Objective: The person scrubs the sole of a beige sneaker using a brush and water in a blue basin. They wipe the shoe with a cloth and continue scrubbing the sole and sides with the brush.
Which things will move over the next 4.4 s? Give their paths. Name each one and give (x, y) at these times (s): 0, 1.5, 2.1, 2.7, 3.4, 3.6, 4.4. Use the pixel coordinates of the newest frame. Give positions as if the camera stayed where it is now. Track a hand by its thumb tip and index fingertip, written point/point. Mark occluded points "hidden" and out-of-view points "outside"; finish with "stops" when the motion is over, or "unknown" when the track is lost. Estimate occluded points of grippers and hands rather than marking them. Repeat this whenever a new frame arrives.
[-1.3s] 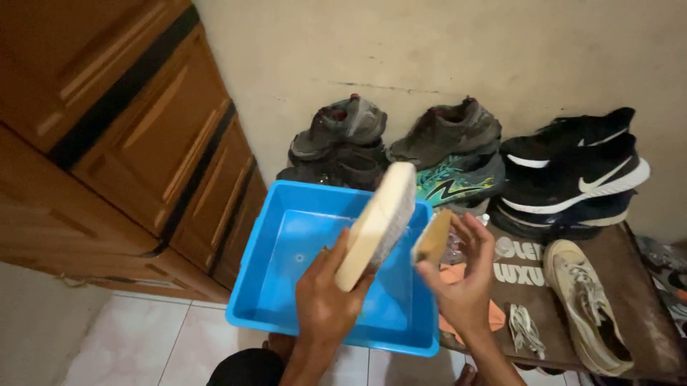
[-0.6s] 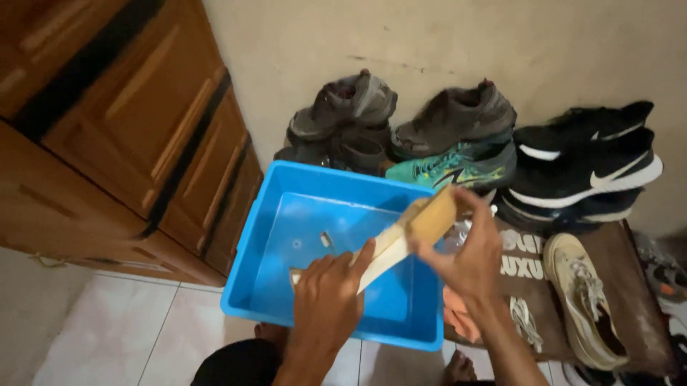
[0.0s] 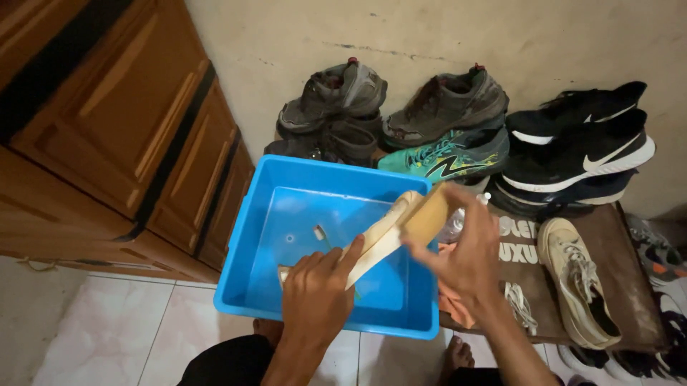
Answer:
wooden scrub brush: (425, 218) (459, 207) (459, 208) (457, 206) (424, 234) (450, 209) (415, 232)
left hand: (348, 272)/(360, 235) (349, 269)/(373, 244) (357, 268)/(376, 249) (344, 276)/(371, 240) (354, 273)/(366, 237) stops
right hand: (406, 239)/(445, 191) (447, 217)/(471, 178) (449, 216)/(460, 190) (443, 218)/(456, 184) (404, 261)/(425, 210) (434, 224)/(458, 182) (395, 257)/(418, 204)

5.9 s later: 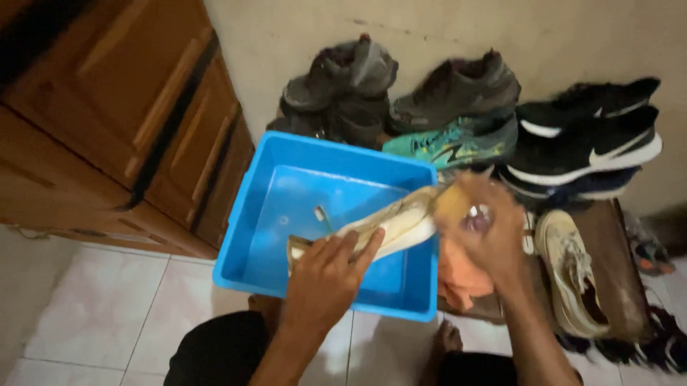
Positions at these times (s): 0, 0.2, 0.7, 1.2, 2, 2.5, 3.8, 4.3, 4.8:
wooden scrub brush: (452, 204) (433, 222) (442, 210) (462, 189) (443, 208) (406, 234) (427, 215) (404, 237) (458, 195)
left hand: (353, 251)/(381, 231) (358, 252)/(375, 228) (354, 247)/(374, 229) (347, 263)/(374, 223) (348, 266)/(370, 223) (351, 266)/(370, 221) (354, 261)/(373, 220) (362, 264)/(374, 220) (352, 260)/(374, 222)
right hand: (438, 221)/(458, 178) (415, 249)/(435, 199) (426, 229)/(454, 180) (448, 197)/(469, 166) (424, 224)/(454, 180) (379, 262)/(404, 217) (403, 237)/(436, 196) (379, 263)/(404, 218) (441, 207)/(466, 171)

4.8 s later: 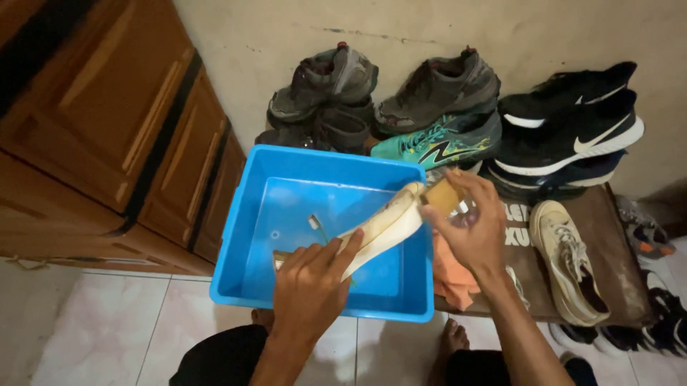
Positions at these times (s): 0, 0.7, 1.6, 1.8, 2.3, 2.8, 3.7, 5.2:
wooden scrub brush: (442, 197) (418, 217) (420, 220) (440, 186) (422, 209) (404, 222) (398, 229) (415, 210)
right hand: (425, 210)/(449, 173) (404, 237)/(424, 189) (403, 240)/(436, 195) (429, 196)/(446, 166) (408, 226)/(429, 181) (386, 248)/(401, 198) (377, 252)/(404, 208) (396, 233)/(423, 186)

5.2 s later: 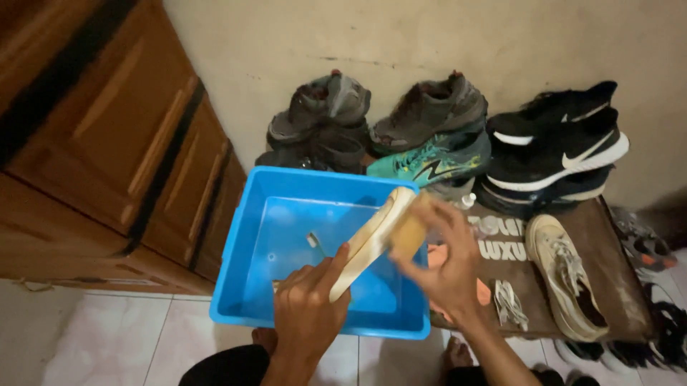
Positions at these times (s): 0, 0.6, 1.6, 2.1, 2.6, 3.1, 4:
beige canvas sneaker without laces: (357, 247) (356, 247) (358, 256) (359, 255) (353, 243) (347, 242) (353, 260)
wooden scrub brush: (409, 229) (385, 248) (397, 227) (406, 214) (408, 211) (386, 238) (379, 235)
left hand: (336, 284)/(346, 244) (342, 291)/(343, 244) (354, 290)/(341, 245) (351, 288)/(339, 247) (341, 281)/(328, 238) (341, 276)/(318, 238) (345, 289)/(344, 245)
right hand: (392, 252)/(416, 206) (364, 273)/(385, 230) (383, 252)/(406, 206) (394, 227)/(414, 192) (395, 222)/(417, 192) (372, 262)/(399, 215) (361, 265)/(382, 214)

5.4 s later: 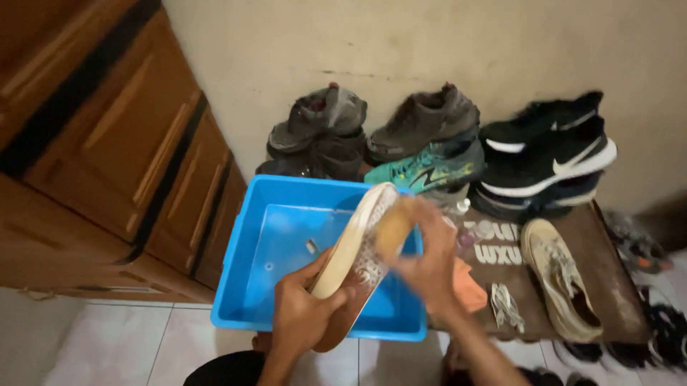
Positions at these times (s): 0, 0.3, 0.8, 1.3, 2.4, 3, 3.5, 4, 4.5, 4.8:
beige canvas sneaker without laces: (356, 261) (356, 262) (369, 251) (377, 232) (346, 237) (340, 245) (314, 259) (305, 259) stops
wooden scrub brush: (393, 229) (387, 232) (431, 200) hidden hidden hidden (399, 249) (392, 266) (403, 248) (412, 244)
left hand: (347, 289)/(336, 248) (343, 290)/(336, 248) (365, 282)/(343, 250) (371, 285)/(327, 227) (359, 250)/(347, 234) (359, 249)/(333, 240) (311, 216)/(289, 254) (295, 228)/(284, 253) stops
right hand: (375, 244)/(408, 202) (366, 257)/(393, 207) (431, 200)/(440, 185) (443, 219)/(407, 212) (411, 244)/(383, 225) (404, 245)/(377, 226) (417, 258)/(394, 229) (382, 291)/(393, 238) (392, 263)/(413, 222) (393, 264)/(423, 223)

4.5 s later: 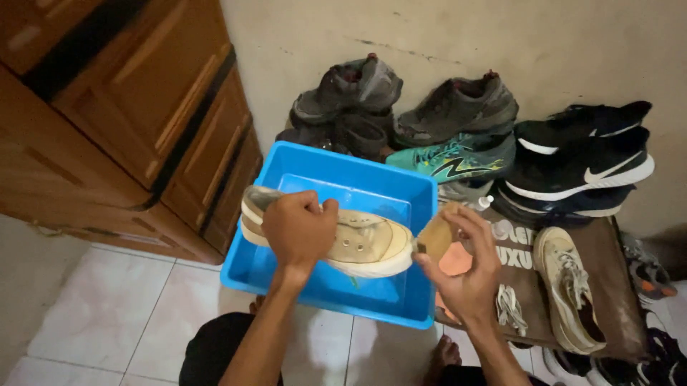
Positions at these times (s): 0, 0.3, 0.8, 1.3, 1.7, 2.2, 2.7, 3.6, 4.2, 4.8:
beige canvas sneaker without laces: (328, 233) (331, 234) (336, 236) (339, 238) (339, 237) (375, 222) (390, 229) (348, 231) (333, 194) (379, 211)
wooden scrub brush: (433, 239) (442, 237) (440, 248) (419, 269) (452, 229) hidden hidden (399, 267) (386, 263) (457, 273)
left hand: (323, 204)/(309, 226) (320, 204)/(309, 228) (320, 205)/(304, 229) (325, 209)/(313, 232) (326, 211)/(315, 233) (361, 190)/(339, 220) (379, 214)/(360, 235) (349, 207)/(338, 183) (329, 203)/(312, 181) (352, 232)/(350, 210)
right hand: (419, 253)/(447, 215) (419, 255)/(456, 218) (412, 279)/(469, 228) (389, 298)/(423, 252) (428, 240)/(463, 207) (455, 235)/(420, 217) (458, 246)/(425, 219) (399, 278)/(394, 245) (420, 256)/(374, 244) (510, 281)/(427, 224)

